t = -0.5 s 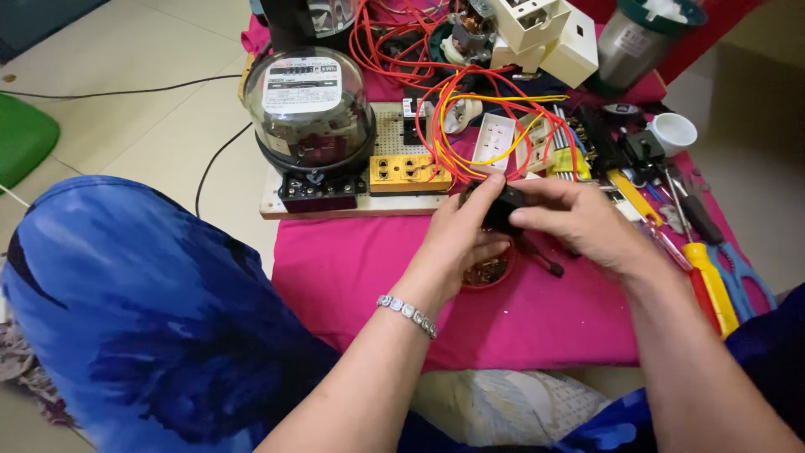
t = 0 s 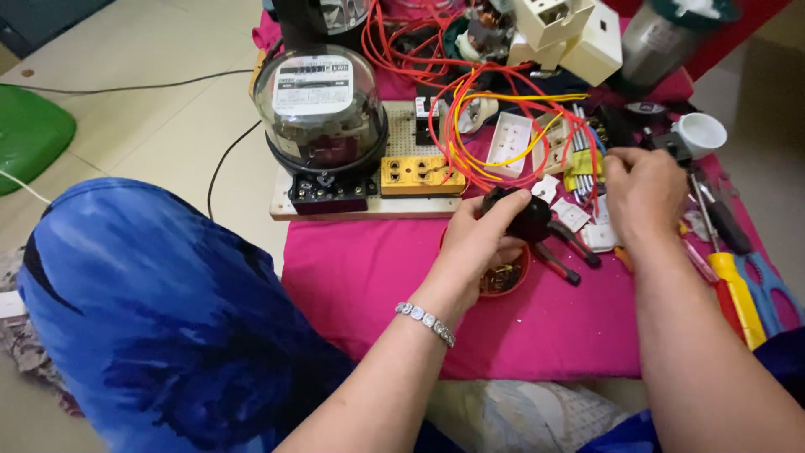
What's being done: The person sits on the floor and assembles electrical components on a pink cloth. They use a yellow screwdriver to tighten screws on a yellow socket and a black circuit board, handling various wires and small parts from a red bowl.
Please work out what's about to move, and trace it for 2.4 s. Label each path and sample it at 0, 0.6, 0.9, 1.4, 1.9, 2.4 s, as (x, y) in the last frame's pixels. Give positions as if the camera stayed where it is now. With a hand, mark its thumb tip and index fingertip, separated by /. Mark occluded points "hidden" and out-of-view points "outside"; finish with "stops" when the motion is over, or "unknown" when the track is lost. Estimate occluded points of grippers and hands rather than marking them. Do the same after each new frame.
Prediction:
black plastic socket block: (523, 216) (533, 233) (533, 239) (525, 234) stops
small thin blue screwdriver: (594, 135) (604, 141) (581, 160) (526, 208) stops
left hand: (516, 196)/(510, 206) (524, 201)/(528, 189) (535, 195)/(541, 203) (513, 191)/(537, 196) (518, 193)/(539, 199) (514, 198)/(535, 199)
right hand: (613, 159)/(617, 156) (631, 154)/(632, 154) (597, 179)/(596, 189) (643, 162)/(652, 153) (624, 160)/(643, 152) (651, 148)/(659, 149)

